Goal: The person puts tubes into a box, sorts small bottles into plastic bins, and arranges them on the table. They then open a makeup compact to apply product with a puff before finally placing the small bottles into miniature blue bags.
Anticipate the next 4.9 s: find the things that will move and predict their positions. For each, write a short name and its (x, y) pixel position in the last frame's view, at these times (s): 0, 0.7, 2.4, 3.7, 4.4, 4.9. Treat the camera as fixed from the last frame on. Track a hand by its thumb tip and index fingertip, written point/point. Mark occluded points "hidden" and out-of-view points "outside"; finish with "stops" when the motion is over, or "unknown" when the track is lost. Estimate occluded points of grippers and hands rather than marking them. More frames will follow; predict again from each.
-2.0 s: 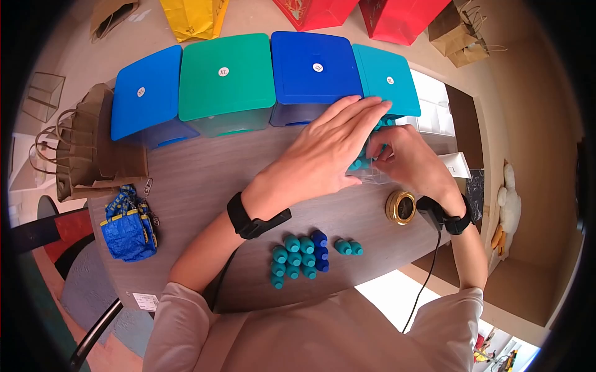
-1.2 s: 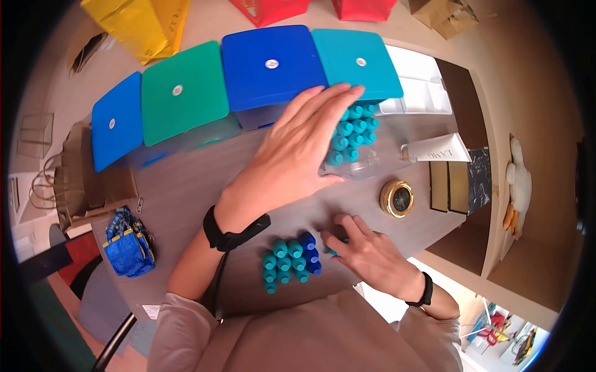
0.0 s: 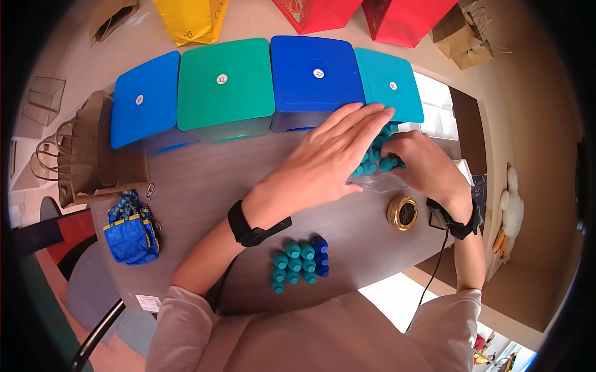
clear plastic drawer: (380, 163) (380, 163) (380, 163) (384, 154) (390, 124) (386, 132)
left hand: (359, 184)/(396, 112) (360, 183)/(396, 113) (359, 182)/(396, 114) (366, 177)/(397, 114) (356, 150)/(390, 112) (360, 155)/(393, 113)
right hand: (394, 172)/(388, 158) (391, 174)/(390, 156) (403, 164)/(402, 148) (403, 177)/(401, 115) (396, 132)/(403, 105) (388, 129)/(392, 83)

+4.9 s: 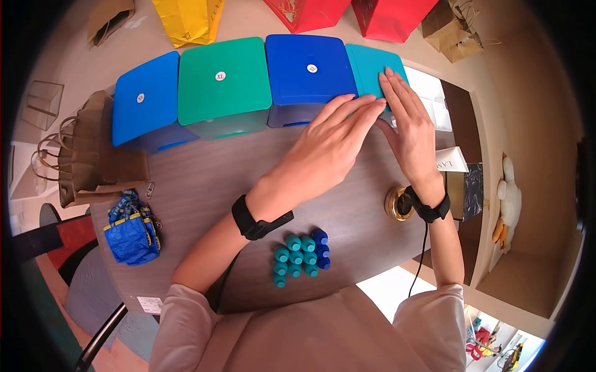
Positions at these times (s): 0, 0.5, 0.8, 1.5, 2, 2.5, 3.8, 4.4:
small teal bottle: (293, 243) (293, 243) (293, 243) (296, 247) (298, 250) (295, 254) (275, 253) (278, 254)
small teal bottle: (308, 244) (308, 244) (308, 244) (308, 244) (310, 249) (306, 256) (293, 266) (303, 278)
small teal bottle: (296, 258) (296, 258) (296, 258) (300, 265) (303, 271) (301, 278) hidden (293, 287)
small teal bottle: (312, 270) (312, 270) (312, 270) (313, 272) (315, 274) (313, 274) (292, 260) (293, 258)
small teal bottle: (279, 280) (279, 280) (279, 280) hidden hidden hidden hidden (267, 282)
small teal bottle: (294, 270) (294, 270) (294, 270) (297, 273) (299, 275) (298, 276) (282, 271) (282, 274)
small dark blue bottle: (319, 236) (319, 236) (319, 236) (319, 236) (319, 239) hidden (319, 251) (318, 252)
small dark blue bottle: (322, 251) (322, 251) (322, 251) (322, 251) (323, 254) hidden (330, 257) (333, 257)
left hand: (354, 146)/(384, 102) (356, 145)/(384, 102) (366, 139)/(400, 108) (333, 286)/(358, 257) (319, 286)/(313, 234) (320, 278)/(312, 239) (299, 259)/(296, 248) (298, 282)/(291, 279)
right hand: (380, 120)/(382, 75) (387, 119)/(385, 79) (383, 199)/(387, 167) (341, 258)/(355, 230) (304, 283)/(330, 240) (308, 276)/(316, 245) (307, 269)/(318, 242) (321, 272)/(346, 259)

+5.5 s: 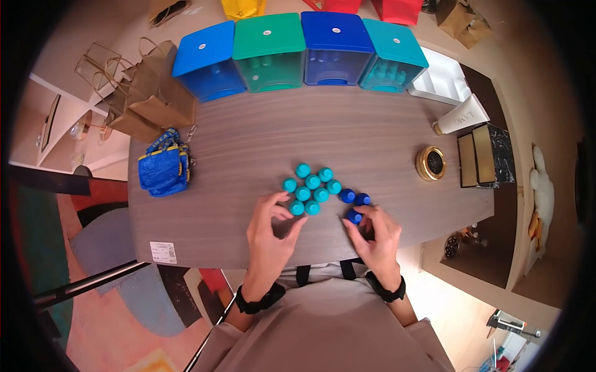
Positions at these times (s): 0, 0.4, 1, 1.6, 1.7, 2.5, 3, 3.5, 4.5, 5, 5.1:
small dark blue bottle: (355, 217) (347, 240) (355, 238) (357, 241) (356, 240) (353, 237) (378, 242) (426, 253) (379, 246) (351, 239) (352, 243)
left hand: (303, 220)/(285, 196) (338, 253)/(334, 222) (355, 246)/(352, 229) (349, 218)/(356, 246) (347, 217)/(351, 250) (346, 217)/(345, 247) (376, 222)/(370, 250) (427, 235)/(410, 259) (385, 224)/(372, 255) (365, 243)/(359, 249) (367, 248)/(361, 246)
right hand: (347, 221)/(358, 210) (340, 242)/(352, 228) (353, 229)/(365, 237) (363, 221)/(351, 235) (364, 221)/(350, 232) (359, 219)/(362, 238) (384, 224)/(392, 242) (439, 236)/(437, 255) (401, 196)/(414, 213) (367, 251)/(379, 229) (359, 257)/(366, 232)

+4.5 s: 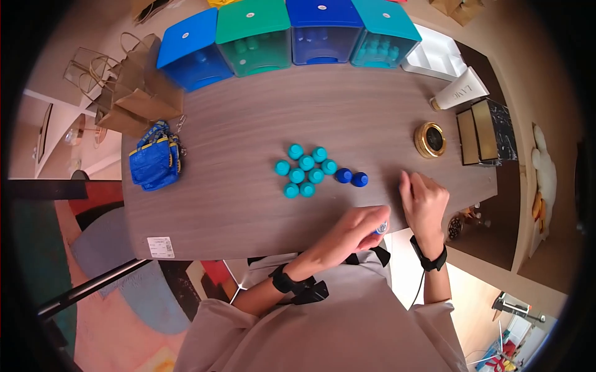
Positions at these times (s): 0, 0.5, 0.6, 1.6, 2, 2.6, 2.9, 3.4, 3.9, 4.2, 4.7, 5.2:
small dark blue bottle: (344, 176) (344, 176) (344, 176) (344, 176) (344, 176) (359, 181) (360, 205) (335, 188) (305, 131) (305, 119) (307, 113) (309, 113)
small dark blue bottle: (359, 179) (359, 179) (359, 179) (359, 179) (359, 179) (359, 179) (359, 179) (360, 179) (381, 183) (388, 178) (350, 132) (325, 107)
small dark blue bottle: (380, 228) (349, 222) (350, 226) (370, 226) (380, 176) stops
left hand: (385, 203)/(372, 238) (364, 224)/(359, 231) (367, 230)/(361, 229) (372, 250)/(371, 215) (318, 199)/(314, 181) (335, 217)/(327, 195) (356, 225)/(348, 177) (334, 202)/(334, 167) (310, 146)/(306, 116) (313, 128)/(309, 113) (312, 126)/(306, 108) (317, 194)/(306, 141)
right hand: (401, 174)/(415, 192) (367, 234)/(378, 209) (359, 240)/(364, 213) (366, 234)/(374, 211) (380, 189)/(388, 168) (352, 196)/(354, 171) (355, 224)/(360, 189) (355, 199)/(356, 170) (378, 196)/(382, 158) (385, 192)/(390, 155) (352, 139)/(349, 123) (358, 162)/(352, 133)

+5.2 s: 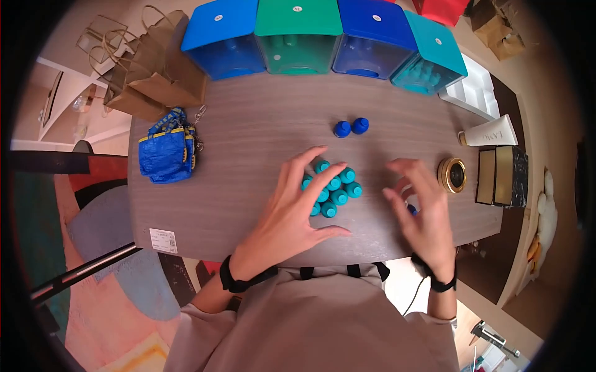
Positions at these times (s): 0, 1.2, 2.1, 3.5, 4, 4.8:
small teal bottle: (346, 175) (346, 175) (346, 175) (346, 175) (346, 175) (352, 230)
small teal bottle: (353, 190) (361, 253) (368, 244) (365, 218) (370, 222) (384, 203)
left hand: (340, 218)/(340, 165) (356, 226)/(362, 252) (374, 214)/(368, 247) (380, 225)/(380, 214) (375, 240)/(374, 200) (335, 241)/(342, 237)
right hand: (386, 194)/(388, 164) (349, 261)/(369, 248) (380, 226)/(379, 243) (405, 219)/(420, 223) (376, 236)/(380, 222) (354, 241)/(359, 222)

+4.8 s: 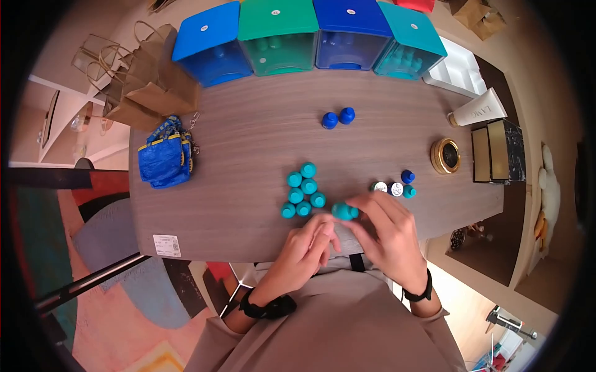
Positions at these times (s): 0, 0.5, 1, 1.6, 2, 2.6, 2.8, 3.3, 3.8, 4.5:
small teal bottle: (345, 212) (381, 238) (394, 243) (409, 248) (418, 241) (394, 236) (385, 234) (361, 229) (355, 184) (355, 184)
small teal bottle: (318, 200) (318, 200) (318, 200) (318, 200) (318, 200) (318, 200) (318, 200) (318, 200) (318, 200) (395, 241)
teal bottle cap: hidden hidden hidden hidden hidden (417, 214) (418, 195) stops
left hand: (333, 229)/(340, 226) (365, 211)/(368, 235) (408, 211)/(396, 235) (418, 220)/(404, 245) (423, 210)/(409, 248) (395, 219)/(388, 240) (373, 215)/(374, 229) (351, 210)/(371, 215) (316, 243)/(325, 235) (395, 221)/(388, 241)
right hand: (351, 227)/(353, 206) (365, 223)/(377, 228) (403, 224)/(405, 239) (411, 228)/(415, 237) (423, 221)/(424, 233) (419, 199)/(429, 214) (410, 196)/(427, 198) (359, 241)/(366, 220) (332, 211)/(336, 195) (397, 232)/(403, 233)

